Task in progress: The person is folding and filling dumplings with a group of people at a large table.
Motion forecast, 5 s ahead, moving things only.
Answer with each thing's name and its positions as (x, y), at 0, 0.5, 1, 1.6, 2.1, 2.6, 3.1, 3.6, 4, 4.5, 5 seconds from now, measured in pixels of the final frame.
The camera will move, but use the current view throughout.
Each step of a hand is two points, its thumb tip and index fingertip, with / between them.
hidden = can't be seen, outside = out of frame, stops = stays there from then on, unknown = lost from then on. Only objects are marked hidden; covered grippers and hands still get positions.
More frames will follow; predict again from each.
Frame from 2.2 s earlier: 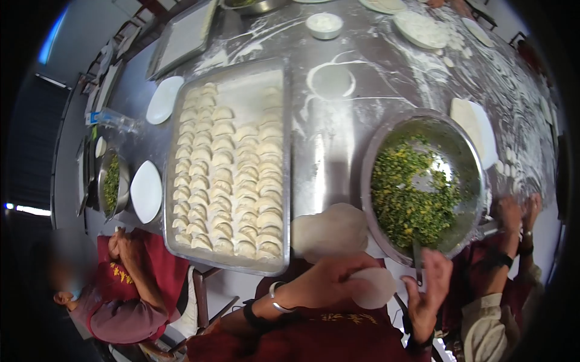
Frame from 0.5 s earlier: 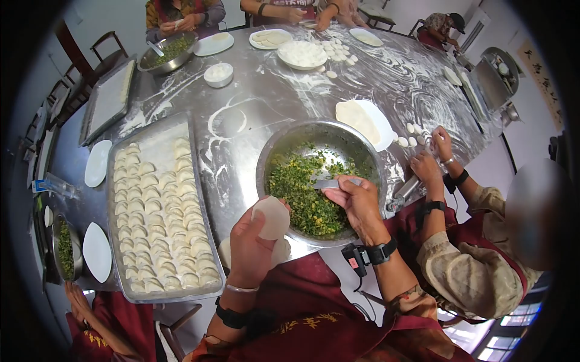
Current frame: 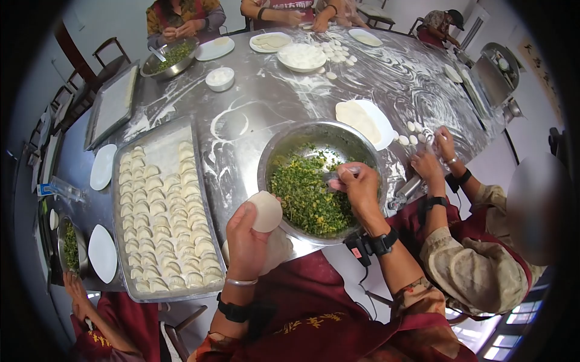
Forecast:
dumpling wrapper, filled and folded: (264, 212) (268, 210) (299, 188) (301, 202) (306, 215) (308, 219) (321, 211) (313, 208) (298, 209) (332, 236) (336, 254)
flat metal filling spatula: (335, 175) (329, 183) (327, 191) (348, 198) (346, 202) (342, 205) (343, 204) (344, 210) (361, 228) hidden hidden
left hand: (251, 204)/(266, 195) (255, 203)/(270, 193) (284, 175)/(300, 164) (279, 185)/(303, 175) (283, 201)/(310, 196) (285, 206)/(313, 202) (283, 195)/(321, 184) (270, 198)/(316, 188) (257, 198)/(299, 188) (298, 220)/(335, 213) (344, 259)/(344, 234)
right hand: (341, 169)/(339, 169) (341, 179)/(335, 178) (343, 200)/(342, 192) (371, 188)/(362, 188) (363, 192)/(357, 191) (362, 194)/(355, 193) (371, 204)/(362, 200) (369, 211)/(362, 207) (372, 221)/(372, 216) (348, 252)/(352, 243) (347, 248)/(352, 241)

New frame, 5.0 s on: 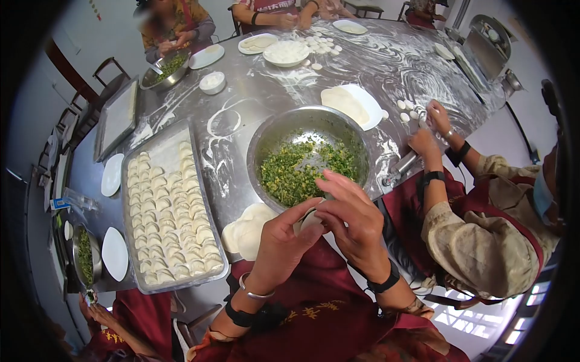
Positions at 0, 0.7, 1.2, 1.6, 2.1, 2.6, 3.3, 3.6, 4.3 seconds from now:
dumpling wrapper, filled and folded: (311, 220) (301, 202) (305, 201) (307, 208) (309, 217) (304, 218) (302, 214) (303, 215) (300, 220)
left hand: (319, 224)/(321, 202) (296, 209)/(296, 188) (297, 211)/(292, 190) (304, 216)/(302, 196) (300, 220)/(300, 198) (299, 224)/(305, 203) (294, 224)/(295, 200) (294, 223)/(293, 200) (291, 227)/(293, 204)
right hand: (322, 214)/(324, 204) (320, 205)/(325, 183) (311, 212)/(317, 194) (316, 212)/(321, 199) (308, 223)/(311, 202) (309, 227)/(312, 208) (308, 223)/(322, 186) (306, 226)/(317, 190) (300, 230)/(302, 204)

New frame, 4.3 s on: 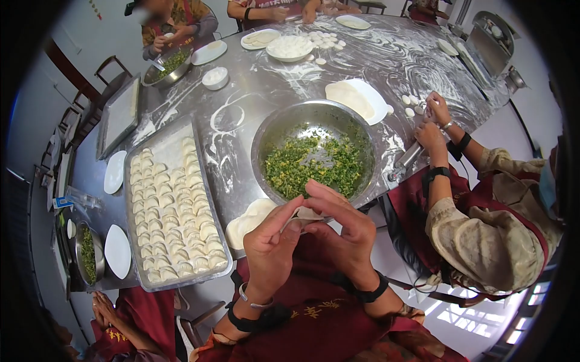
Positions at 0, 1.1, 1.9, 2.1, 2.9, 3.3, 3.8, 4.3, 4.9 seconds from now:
dumpling wrapper, filled and folded: (306, 215) (289, 223) (290, 231) (291, 233) (295, 239) (295, 233) hidden hidden (290, 235)
left hand: (298, 222)/(299, 199) (294, 232)/(290, 202) (296, 239)/(291, 205) (296, 239)/(293, 204) (301, 242)/(285, 199) (297, 243)/(291, 203) (304, 260)/(297, 219) (302, 259)/(304, 236) (267, 237)/(289, 210)
right hand: (307, 225)/(308, 199) (300, 227)/(301, 212) (297, 238)/(291, 224) (299, 241)/(291, 225) (297, 246)/(291, 234) (296, 239)/(291, 226) (292, 268)/(285, 250) (291, 271)/(279, 246) (286, 250)/(285, 199)

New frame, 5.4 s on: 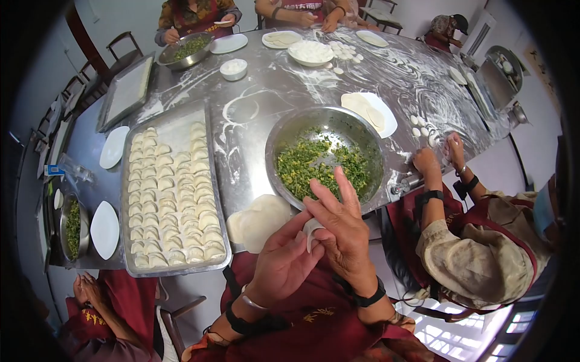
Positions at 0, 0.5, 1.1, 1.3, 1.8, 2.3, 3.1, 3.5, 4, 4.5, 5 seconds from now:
dumpling wrapper, filled and folded: (314, 233) (310, 234) (184, 245) (168, 254) (158, 244) (181, 228) (250, 223) (263, 220) (280, 231) (285, 242) (285, 260)
left hand: (299, 236)/(313, 207) (297, 232)/(317, 203) (160, 248)/(182, 221) (145, 258)/(166, 233) (138, 248)/(156, 223) (149, 228)/(184, 200) (215, 221)/(258, 192) (222, 217)/(267, 188) (254, 218)/(292, 199) (267, 225)/(305, 213) (274, 234)/(310, 227)
right hand: (303, 243)/(311, 196) (314, 234)/(318, 218) (224, 193)/(224, 172) (226, 169)/(231, 158) (226, 164)/(220, 148) (223, 207)/(218, 182) (256, 220)/(259, 214) (270, 229)/(268, 199) (288, 232)/(286, 216) (291, 247)/(288, 234) (292, 263)/(287, 253)

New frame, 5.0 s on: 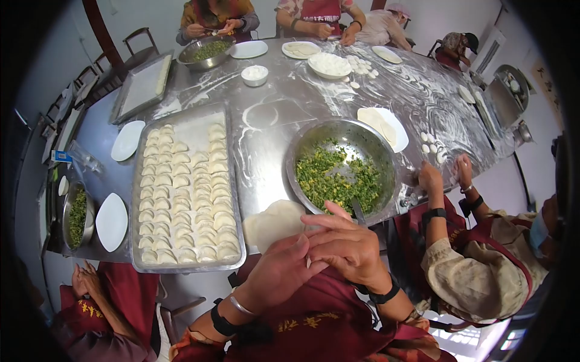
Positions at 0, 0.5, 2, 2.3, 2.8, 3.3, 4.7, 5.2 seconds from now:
dumpling wrapper, filled and folded: (309, 260) hidden (313, 243) (315, 257) (308, 262) hidden (248, 232) (191, 133)
left hand: (302, 234)/(333, 230) (302, 240)/(330, 240) (309, 252)/(313, 229) (314, 258)/(319, 236) (315, 268)/(318, 240) (317, 268)/(304, 230) (260, 239)/(265, 217) (190, 142)/(195, 134)
right hand: (315, 263)/(312, 253) (313, 272)/(311, 264) (306, 250)/(306, 229) (308, 261)/(303, 243) (307, 278)/(301, 254) (298, 269)/(295, 236) (293, 248)/(292, 219) (313, 261)/(304, 248)

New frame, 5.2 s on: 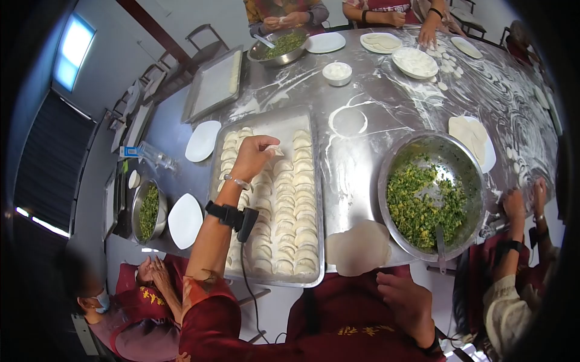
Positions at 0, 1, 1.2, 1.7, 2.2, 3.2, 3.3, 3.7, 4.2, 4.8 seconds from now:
dumpling wrapper, filled and folded: (274, 150) (287, 153) (289, 153) (288, 163) stops
flat metal filling spatula: (440, 248) (440, 248) (440, 248) (440, 248) (440, 248) (441, 238) (447, 236) (470, 229) (436, 203) (438, 199)
round dumpling wrapper: (368, 243) (368, 243) (368, 243) (368, 243) (368, 243) (369, 274) (369, 268) (387, 241) (388, 238) (393, 228)
left hand: (272, 153)/(277, 144) (280, 155)/(287, 149) (281, 155)/(288, 149) (277, 147)/(275, 132) (354, 260)/(359, 248) (361, 279)/(360, 275) (357, 268)/(357, 261) (381, 241)/(388, 224) (386, 236)/(393, 226) (390, 229)/(399, 215)
right hand: (387, 298)/(382, 288) (387, 299)/(385, 285) (388, 300)/(385, 288) (385, 287)/(387, 273) (384, 289)/(380, 282) (438, 265)/(436, 257) (440, 260)/(439, 252) (486, 212)/(484, 209) (444, 202)/(441, 201) (457, 204)/(451, 201)

